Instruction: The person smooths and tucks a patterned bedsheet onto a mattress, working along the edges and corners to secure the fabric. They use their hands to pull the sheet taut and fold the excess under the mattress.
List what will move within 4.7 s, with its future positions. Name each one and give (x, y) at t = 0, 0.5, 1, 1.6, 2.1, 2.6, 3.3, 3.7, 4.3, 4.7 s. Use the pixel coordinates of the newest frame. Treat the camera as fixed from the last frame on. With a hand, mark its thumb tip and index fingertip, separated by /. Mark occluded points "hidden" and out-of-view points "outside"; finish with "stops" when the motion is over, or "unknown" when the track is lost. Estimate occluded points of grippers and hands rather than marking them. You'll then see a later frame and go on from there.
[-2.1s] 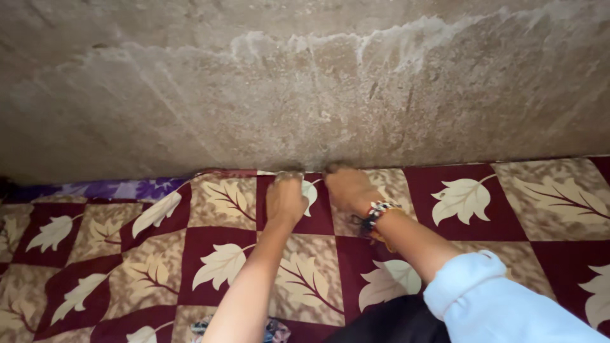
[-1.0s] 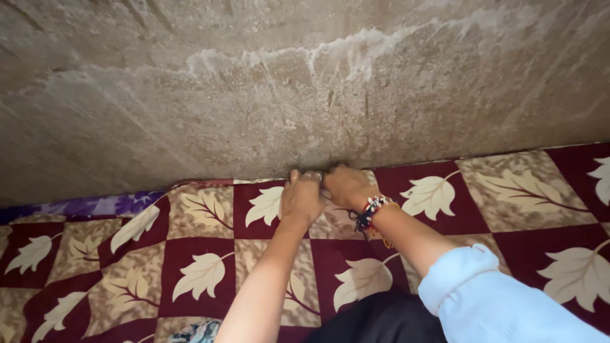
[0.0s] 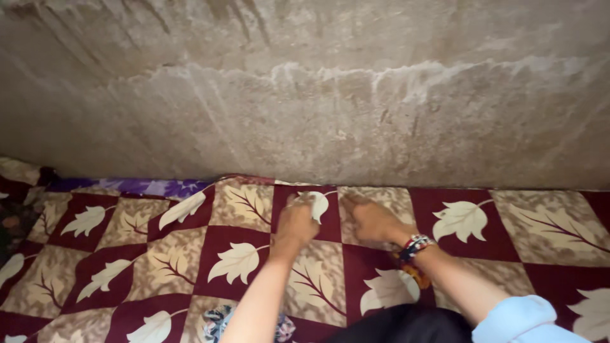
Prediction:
maroon and beige leaf-patterned bedsheet: (319, 267) (235, 262) (233, 270) (228, 277) (230, 273) (226, 274) (301, 279) (302, 275) (306, 273) (327, 276)
left hand: (314, 221)/(314, 196) (295, 206)/(289, 193) (296, 212)/(282, 190) (292, 208)/(283, 193) (290, 210)/(284, 193) (293, 210)/(288, 204) (307, 211)/(299, 202) (306, 214)/(295, 200) (299, 229)/(299, 203) (333, 229)/(330, 200)
right hand: (352, 228)/(341, 199) (295, 218)/(296, 201) (297, 221)/(299, 205) (314, 218)/(297, 200) (292, 209)/(297, 202) (322, 211)/(313, 201) (311, 205)/(313, 202) (309, 200)/(312, 199) (319, 214)/(317, 207) (350, 227)/(342, 204)

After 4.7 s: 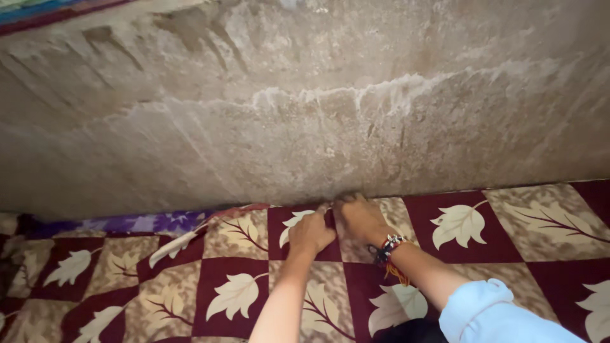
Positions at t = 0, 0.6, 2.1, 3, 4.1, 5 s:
maroon and beige leaf-patterned bedsheet: (324, 281) (242, 301) outside outside (173, 262) (209, 259)
crumpled blue and pink floral cloth: outside outside outside (154, 340) (175, 296) (175, 296)
left hand: (329, 231)/(324, 202) (308, 261)/(307, 239) outside outside (176, 210)/(172, 198) (192, 219)/(198, 195)
right hand: (346, 229)/(337, 204) (334, 252)/(320, 224) outside (154, 319)/(132, 309) (188, 200)/(183, 193) (212, 213)/(211, 207)

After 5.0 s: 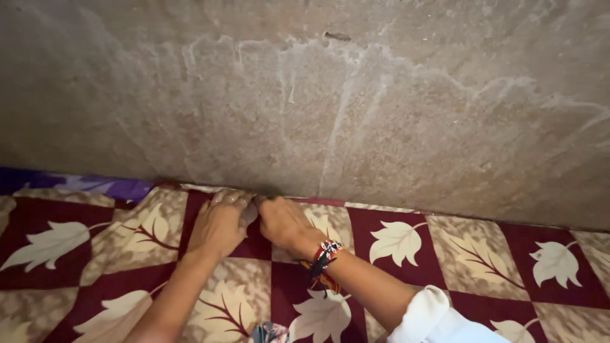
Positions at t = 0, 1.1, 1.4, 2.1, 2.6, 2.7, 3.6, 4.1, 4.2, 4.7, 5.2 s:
maroon and beige leaf-patterned bedsheet: (257, 274) (260, 278) (259, 283) (184, 279) (180, 285) (182, 280) (218, 274) (230, 277) (235, 276) (253, 272) (276, 266)
left hand: (242, 222)/(250, 190) (251, 228)/(246, 215) (254, 218)/(248, 213) (256, 222)/(260, 200) (263, 230)/(261, 215) (262, 230)/(262, 212) (295, 228)/(293, 219) (313, 237)/(316, 212) (320, 233)/(320, 212) (328, 236)/(325, 226) (364, 238)/(362, 215)
right hand: (268, 216)/(263, 208) (286, 223)/(280, 210) (283, 218)/(284, 216) (280, 226)/(269, 205) (287, 233)/(278, 216) (284, 240)/(271, 207) (309, 224)/(306, 201) (337, 225)/(339, 211) (342, 223)/(340, 207) (353, 233)/(343, 205) (390, 229)/(382, 205)

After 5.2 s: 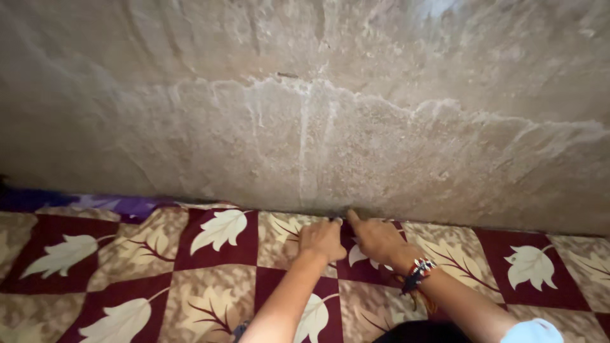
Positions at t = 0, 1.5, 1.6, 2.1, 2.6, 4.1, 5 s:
maroon and beige leaf-patterned bedsheet: (257, 276) (365, 287) (370, 286) (382, 292) (390, 289) (132, 312) (90, 294)
left hand: (336, 247)/(335, 227) (369, 246)/(365, 233) (368, 244)/(367, 231) (384, 254)/(383, 231) (383, 258)/(385, 221) (199, 262)/(195, 245) (153, 236)/(146, 230)
right hand: (359, 239)/(352, 216) (397, 253)/(382, 222) (406, 252)/(393, 225) (414, 240)/(414, 224) (441, 258)/(424, 231) (252, 260)/(239, 239) (216, 246)/(201, 214)

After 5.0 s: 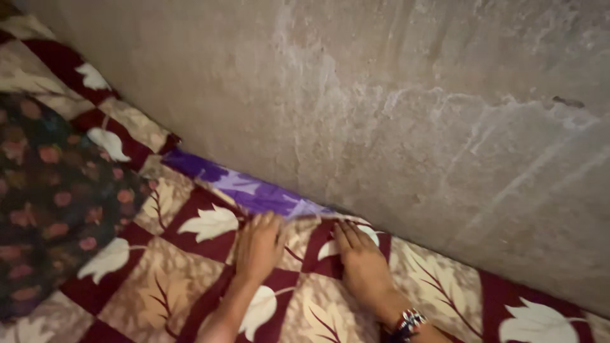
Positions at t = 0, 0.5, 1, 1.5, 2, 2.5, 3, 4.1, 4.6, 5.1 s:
maroon and beige leaf-patterned bedsheet: (224, 267) (217, 277) (234, 269) (251, 278) (243, 283) (246, 286) (246, 281) (247, 289) (243, 292) (247, 286)
left hand: (284, 228)/(277, 220) (281, 249)/(278, 239) (294, 198)/(287, 197) (336, 237)/(340, 217) (337, 242)/(333, 228) (329, 252)/(337, 216) (335, 243)/(335, 229) (336, 246)/(335, 229) (332, 257)/(346, 222) (342, 243)/(341, 232)
right hand: (343, 262)/(337, 223) (343, 275)/(339, 227) (356, 253)/(358, 217) (356, 247)/(351, 227) (372, 247)/(364, 231) (365, 266)/(352, 230) (350, 247)/(351, 223) (355, 250)/(352, 228) (359, 265)/(357, 234) (359, 256)/(361, 230)

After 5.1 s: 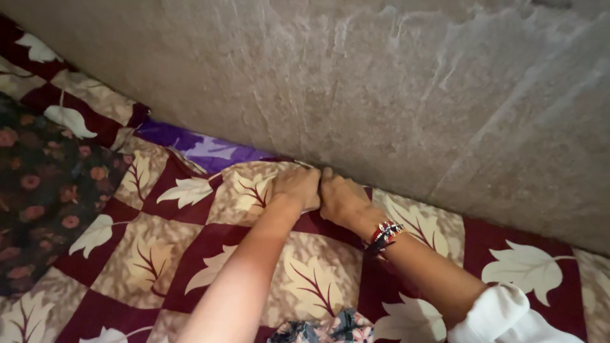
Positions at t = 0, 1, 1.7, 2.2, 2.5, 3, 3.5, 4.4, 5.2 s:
maroon and beige leaf-patterned bedsheet: (219, 243) (217, 245) (214, 242) (212, 244) (212, 246) (195, 247) (204, 242) (225, 238) (215, 261)
left hand: (313, 194)/(312, 184) (311, 197)/(305, 181) (301, 195)/(303, 174) (305, 202)/(303, 169) (291, 205)/(291, 167) (286, 188)/(286, 178) (294, 209)/(298, 168) (332, 204)/(339, 175) (325, 222)/(324, 192)
right hand: (327, 204)/(329, 179) (330, 217)/(326, 189) (315, 205)/(311, 175) (317, 213)/(306, 183) (309, 214)/(298, 185) (302, 203)/(303, 189) (307, 224)/(297, 184) (359, 227)/(353, 194) (329, 232)/(332, 197)

